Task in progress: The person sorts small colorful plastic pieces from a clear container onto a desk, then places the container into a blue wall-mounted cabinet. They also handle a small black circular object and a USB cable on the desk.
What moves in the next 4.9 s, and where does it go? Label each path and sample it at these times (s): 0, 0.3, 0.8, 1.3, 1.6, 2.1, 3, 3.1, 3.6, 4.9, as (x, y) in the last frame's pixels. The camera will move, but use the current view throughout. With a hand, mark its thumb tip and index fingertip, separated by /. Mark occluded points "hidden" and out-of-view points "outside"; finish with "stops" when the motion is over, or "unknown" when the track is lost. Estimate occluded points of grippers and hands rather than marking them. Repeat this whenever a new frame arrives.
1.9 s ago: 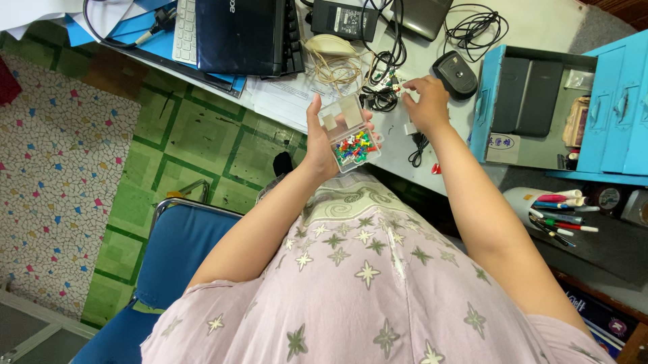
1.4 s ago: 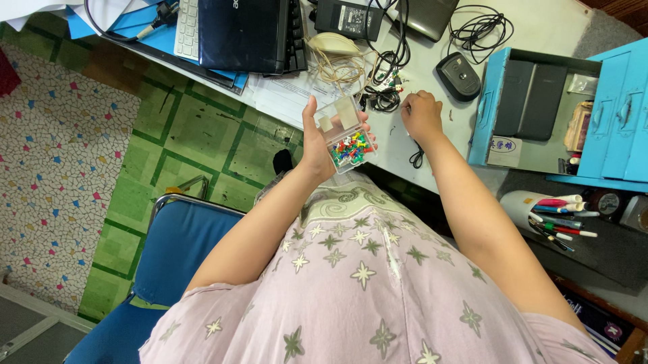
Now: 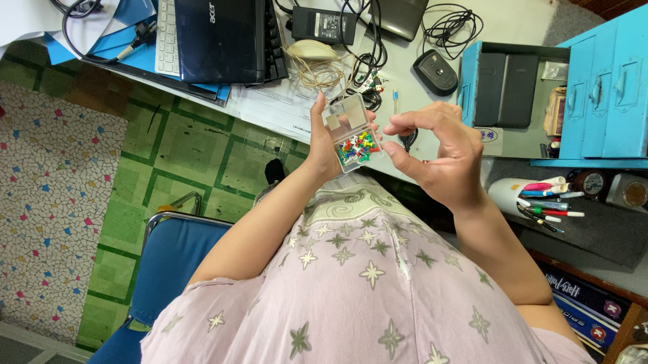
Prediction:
clear plastic box of push pins: (351, 133) (347, 134) (326, 137) (330, 135) (334, 136) (338, 137) (351, 134) (351, 133) (343, 139) (345, 141)
white push pin: (380, 88) (380, 88) (380, 88) (379, 93) (384, 96) (393, 109) hidden hidden hidden hidden
left hand: (316, 94)/(371, 114) (310, 96)/(364, 115) (286, 104)/(342, 117) (289, 104)/(344, 116) (295, 103)/(351, 117) (299, 103)/(353, 118) (317, 96)/(370, 116) (317, 97)/(371, 116) (308, 105)/(360, 121) (309, 107)/(361, 124)
right hand: (387, 144)/(398, 123) (408, 78)/(415, 65) (387, 99)/(382, 87) (386, 106)/(388, 101) (386, 112)/(387, 97) (389, 112)/(390, 110) (377, 150)/(381, 134) (391, 130)/(396, 117) (397, 106)/(396, 93) (391, 109)/(395, 92)

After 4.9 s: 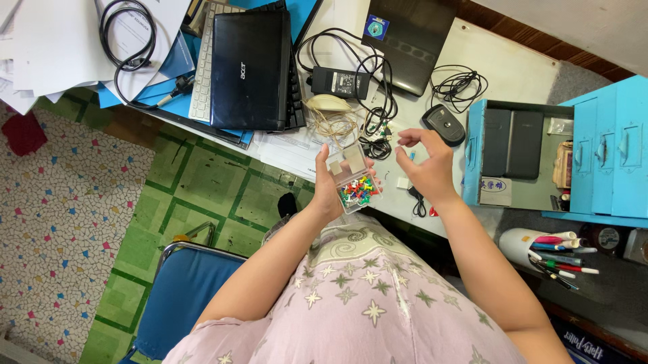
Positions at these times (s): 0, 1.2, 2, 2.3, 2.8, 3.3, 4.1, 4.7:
clear plastic box of push pins: (353, 178) (341, 180) (330, 178) (332, 178) (332, 178) (341, 174) (348, 182) (343, 183)
left hand: (321, 145)/(369, 162) (306, 148)/(356, 161) (293, 151)/(342, 160) (295, 150)/(344, 160) (296, 150)/(344, 160) (307, 143)/(356, 154) (313, 149)/(363, 165) (308, 151)/(358, 165)
right hand: (399, 151)/(403, 136) (393, 142)/(392, 134) (383, 137)/(381, 136) (382, 140)/(379, 134) (378, 136)/(379, 131) (364, 178)/(361, 168) (405, 136)/(407, 129) (397, 143)/(405, 136)

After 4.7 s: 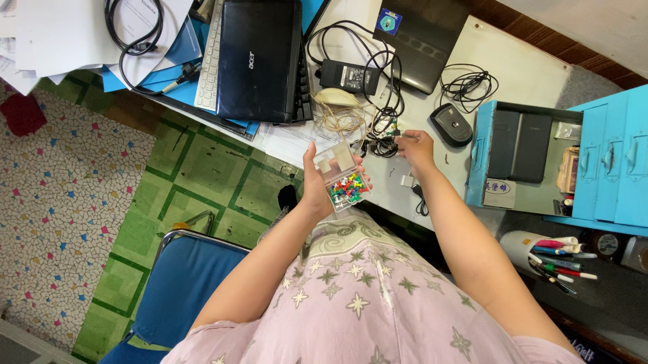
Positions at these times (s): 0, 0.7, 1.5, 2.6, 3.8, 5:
left hand: (309, 142)/(358, 159) (308, 143)/(358, 159) (303, 143)/(352, 159) (301, 146)/(350, 160) (315, 130)/(366, 151) (301, 141)/(350, 157)
right hand: (397, 139)/(405, 133) (411, 135)/(407, 131) (398, 135)/(392, 116) (395, 132)/(398, 129) (380, 169)/(382, 156) (400, 138)/(386, 130)

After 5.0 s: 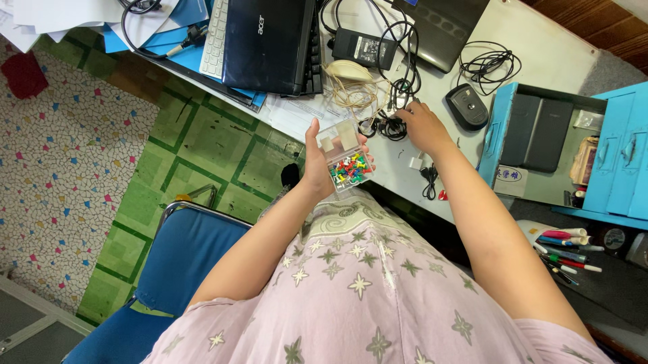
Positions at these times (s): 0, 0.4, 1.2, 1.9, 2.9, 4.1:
clear plastic box of push pins: (344, 156) (351, 155) (367, 153) stops
green push pin: hidden (411, 125) (428, 119) (405, 161) hidden hidden
left hand: (311, 120)/(361, 140) (319, 118)/(369, 138) (337, 113)/(385, 138) (345, 109)/(395, 135) (343, 109)/(394, 134) (340, 109)/(392, 133)
right hand: (412, 124)/(397, 115) (412, 130)/(413, 123) (427, 122)/(431, 118) (411, 170)/(413, 160) (410, 171)/(405, 161) (440, 138)/(446, 129)

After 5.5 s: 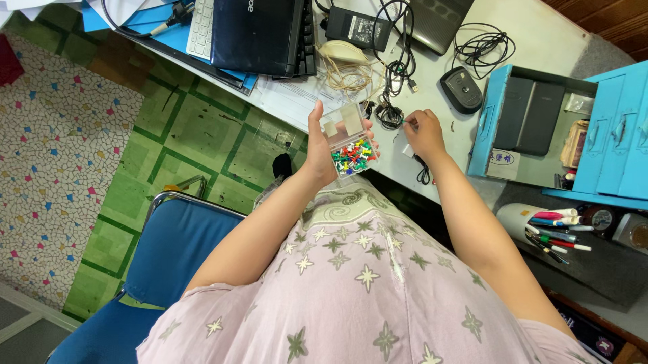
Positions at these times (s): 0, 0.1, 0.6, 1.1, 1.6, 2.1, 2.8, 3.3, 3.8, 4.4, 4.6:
clear plastic box of push pins: (349, 141) (351, 140) (362, 142) (370, 143) (375, 142) (375, 140) (365, 132) (354, 131) (338, 125) (333, 131) (333, 131)
green push pin: (405, 121) (409, 122) (421, 117) (466, 121) (490, 132) (442, 149) (397, 152) hidden hidden hidden hidden
left hand: (315, 103)/(367, 124) (317, 103)/(370, 124) (330, 103)/(381, 127) (337, 101)/(390, 126) (341, 100)/(395, 126) (341, 98)/(394, 124) (332, 91)/(386, 115) (320, 91)/(376, 114) (300, 86)/(357, 106) (295, 94)/(350, 112) (297, 95)/(350, 112)
right hand: (405, 124)/(407, 121) (409, 125)/(411, 124) (424, 120)/(425, 111) (467, 134)/(463, 113) (488, 146)/(486, 127) (447, 160)/(457, 139) (401, 159)/(408, 144) (423, 104)/(430, 93) (403, 89)/(403, 86) (394, 91)/(394, 76) (396, 91)/(399, 68)

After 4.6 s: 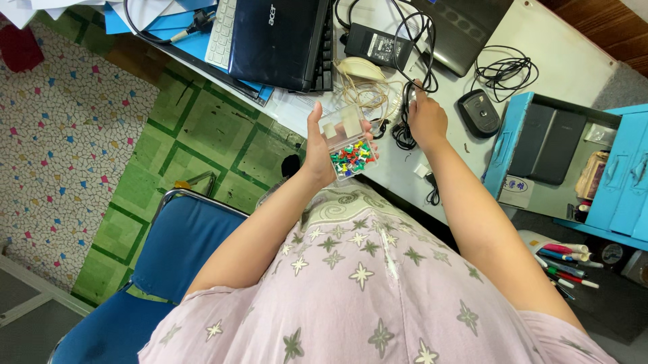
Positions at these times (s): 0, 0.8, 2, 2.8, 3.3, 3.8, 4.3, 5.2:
clear plastic box of push pins: (347, 143) (346, 143) (359, 149) (356, 154) (353, 154) (360, 156) (369, 157) (384, 158)
green push pin: hidden hidden (427, 105) hidden hidden (423, 110) (445, 116) (466, 162)
left hand: (314, 104)/(366, 125) (311, 104)/(365, 126) (326, 107)/(378, 132) (324, 114)/(374, 137) (322, 115)/(371, 138) (330, 115)/(379, 141) (342, 116)/(388, 143) (360, 111)/(406, 145)
right hand: (413, 104)/(419, 81) (415, 107)/(416, 101) (431, 105)/(431, 103) (419, 110)/(421, 102) (420, 111)/(423, 109) (428, 107)/(429, 107) (450, 118)/(448, 114) (565, 154)/(468, 120)

